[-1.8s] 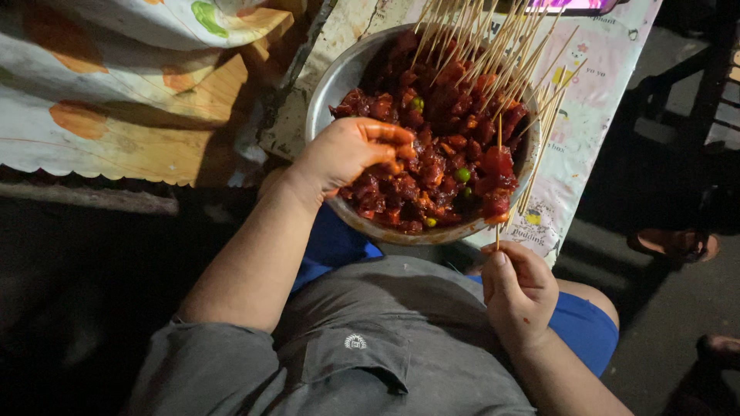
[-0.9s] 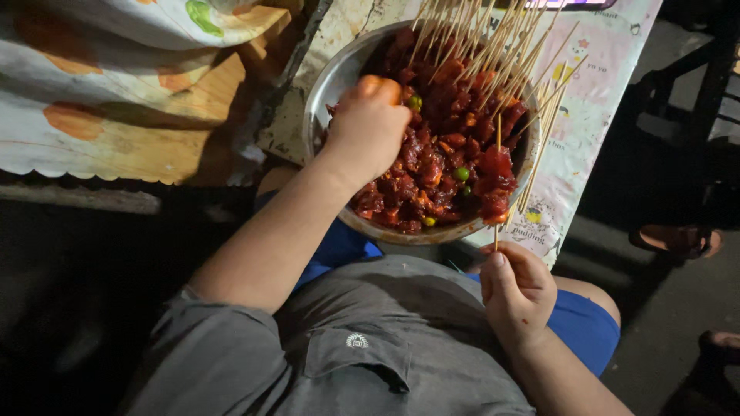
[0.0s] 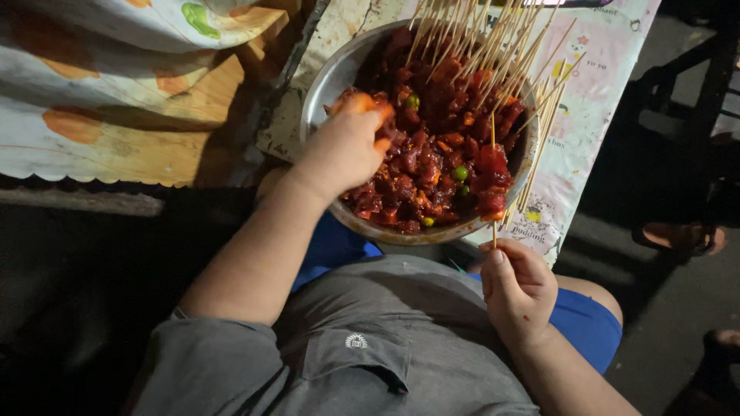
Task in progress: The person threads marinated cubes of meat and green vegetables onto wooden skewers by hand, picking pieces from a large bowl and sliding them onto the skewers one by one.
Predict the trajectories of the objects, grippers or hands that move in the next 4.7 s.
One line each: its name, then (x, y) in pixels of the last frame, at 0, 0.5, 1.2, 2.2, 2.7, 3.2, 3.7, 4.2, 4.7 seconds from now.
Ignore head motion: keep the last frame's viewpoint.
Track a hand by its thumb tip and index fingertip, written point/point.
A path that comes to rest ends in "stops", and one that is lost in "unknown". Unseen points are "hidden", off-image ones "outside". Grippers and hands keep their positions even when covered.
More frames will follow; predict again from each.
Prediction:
wooden skewer loaded with meat: (494, 179) (488, 179) (473, 182) (479, 179) (473, 181) (463, 184) (434, 191) (447, 192) (451, 198)
dark red marinated meat piece: hidden hidden hidden hidden (401, 144) (412, 128) (408, 126) (426, 136) (442, 148)
left hand: (390, 137)/(391, 109) (420, 147)/(414, 141) (406, 132)/(413, 118) (396, 219)/(382, 207) (397, 140)/(413, 137) (406, 132)/(421, 115) (403, 108)/(412, 107) (422, 126)/(429, 119) (438, 141)/(447, 137)
right hand: (496, 255)/(488, 247) (493, 255)/(485, 248) (485, 255)/(475, 249) (489, 255)/(479, 249) (485, 253)/(477, 247) (479, 256)/(472, 250) (461, 265)/(453, 257) stops

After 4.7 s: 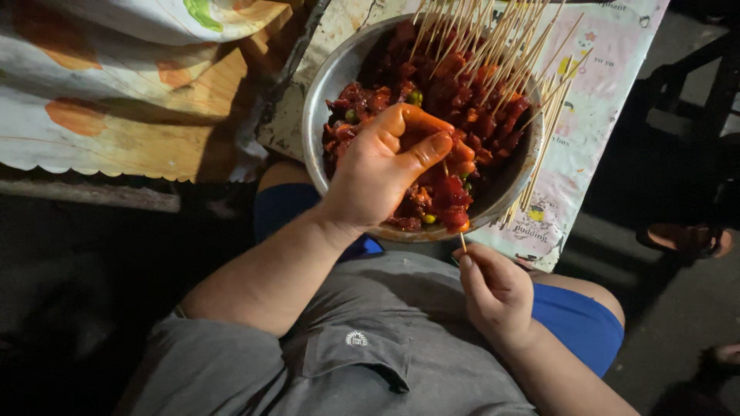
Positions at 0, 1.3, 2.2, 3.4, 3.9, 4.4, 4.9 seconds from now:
wooden skewer loaded with meat: (453, 196) (451, 197) (454, 200) (454, 179) (426, 161) (390, 48) (383, 42)
left hand: (442, 138)/(451, 134) (453, 156)/(460, 154) (450, 156)/(465, 149) (466, 204)/(464, 161) (401, 135)/(421, 133) (391, 70)/(383, 44) (394, 163)/(387, 123)
right hand: (464, 261)/(457, 255) (464, 266)/(457, 258) (467, 263)/(459, 259) (466, 252)/(462, 246) (505, 251)/(463, 240) (542, 252)/(504, 237) (546, 169)/(553, 173)

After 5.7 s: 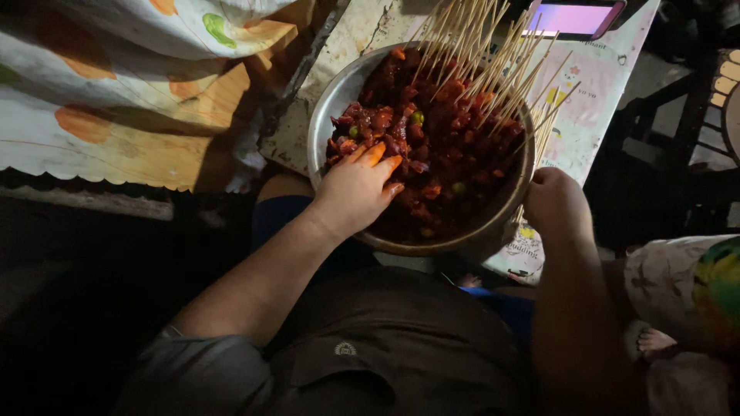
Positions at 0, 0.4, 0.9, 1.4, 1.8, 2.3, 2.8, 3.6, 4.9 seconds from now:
thin wooden skewer: hidden (627, 186) (577, 210) (570, 216) (567, 216) (554, 214) (532, 204) (522, 208) (521, 209)
small bright green citrus fruit: (458, 187) (458, 187) (458, 187) (458, 187) (464, 207) (467, 226) stops
left hand: (399, 187)/(395, 156) (384, 179)/(379, 151) (411, 208)/(409, 138) (428, 235)/(474, 180) (422, 200)/(439, 183) (416, 202)/(431, 189) (384, 179)/(407, 130) (411, 137)/(429, 107) (445, 211)/(448, 152)
right hand: (525, 182)/(529, 195) (580, 222)/(572, 225) (574, 274)/(565, 264) (568, 275)/(556, 272) (566, 279)/(555, 272) (550, 273)/(541, 259) (536, 276)/(524, 258) (529, 277)/(516, 261) (528, 280)/(515, 263)

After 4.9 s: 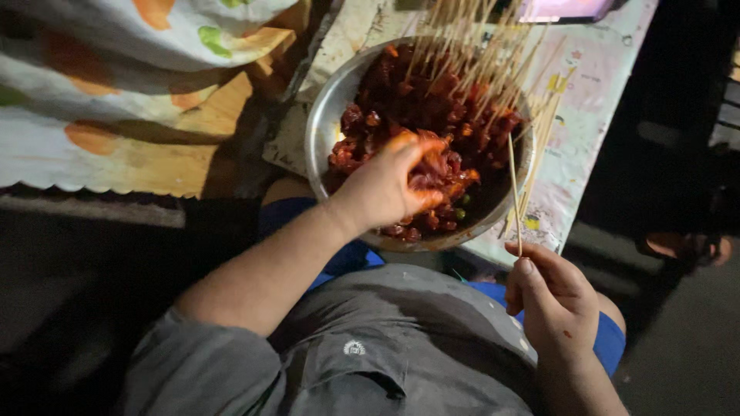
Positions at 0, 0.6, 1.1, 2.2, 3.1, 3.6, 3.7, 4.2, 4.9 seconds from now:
thin wooden skewer: (515, 194) (527, 202) (506, 187) (504, 185) (508, 190) (477, 191) (463, 197) (469, 200) (458, 202)
left hand: (439, 200)/(440, 141) (429, 186)/(419, 130) (394, 175)/(387, 176) (460, 176)/(457, 171) (432, 150)/(438, 139) (423, 143)/(431, 133) (426, 142)/(433, 135) (422, 145)/(427, 109) (417, 131)/(429, 130)
right hand: (525, 265)/(511, 249) (528, 264)/(517, 244) (511, 257)/(501, 247) (509, 261)/(494, 256) (508, 265)/(494, 257) (485, 262)/(475, 253) (479, 260)/(466, 257) (482, 261)/(468, 260) (474, 262)/(467, 255)

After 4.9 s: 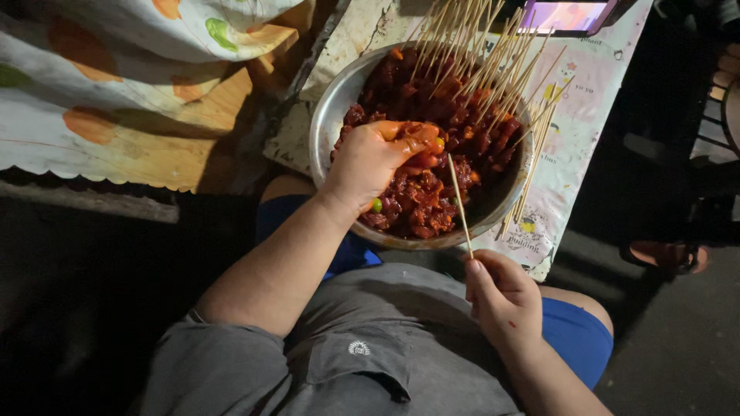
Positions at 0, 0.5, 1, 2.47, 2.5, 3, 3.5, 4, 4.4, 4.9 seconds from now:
thin wooden skewer: (460, 206) (446, 212) (446, 215) (456, 221) (457, 222) (457, 222) (455, 221) (461, 216) (468, 216) (462, 213)
orange-red marinated meat cube: (430, 141) (433, 154) (436, 162) (444, 175) (446, 176) (449, 180) (448, 181) (446, 169) (453, 171) (453, 169)
left hand: (425, 134)/(435, 133) (421, 137)/(432, 134) (436, 152)/(441, 149) (437, 153)/(451, 154) (441, 154)/(454, 154) (444, 164)/(458, 166) (445, 163)/(471, 176) (436, 153)/(455, 161) (441, 150)/(469, 157) (447, 151)/(469, 160)
right hand: (474, 265)/(467, 258) (464, 271)/(456, 266) (464, 273)/(458, 270) (469, 274)/(463, 269) (469, 274)/(464, 269) (470, 277)/(461, 272) (467, 276)/(461, 271) (474, 272)/(470, 265) (478, 269)/(475, 261) (472, 266)/(468, 260)

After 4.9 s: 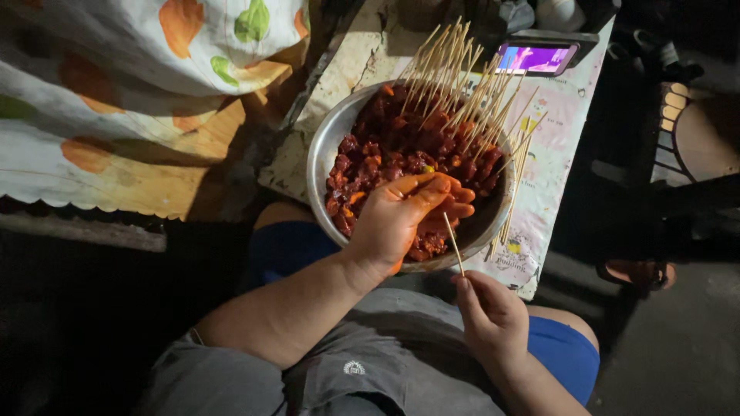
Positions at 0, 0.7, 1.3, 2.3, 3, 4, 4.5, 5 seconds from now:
thin wooden skewer: (451, 233) (450, 235) (449, 228) (473, 212) (479, 217) (434, 226) (440, 230) (451, 223)
orange-red marinated meat cube: (443, 194) (445, 197) (436, 179) (474, 221) (478, 226) (440, 240) (443, 241) (454, 238)
orange-red marinated meat cube: hidden hidden hidden hidden hidden (417, 166) (427, 180) (452, 214)
left hand: (437, 177)/(457, 185) (436, 181)/(455, 187) (432, 163)/(452, 167) (418, 194)/(419, 175) (416, 220)/(412, 208) (412, 159)/(426, 168) (420, 179)/(435, 173) (456, 213)/(467, 204)
right hand: (461, 285)/(457, 279) (457, 285)/(451, 279) (458, 285)/(457, 275) (483, 276)/(472, 273) (485, 282)/(474, 276) (455, 291)/(450, 285) stops

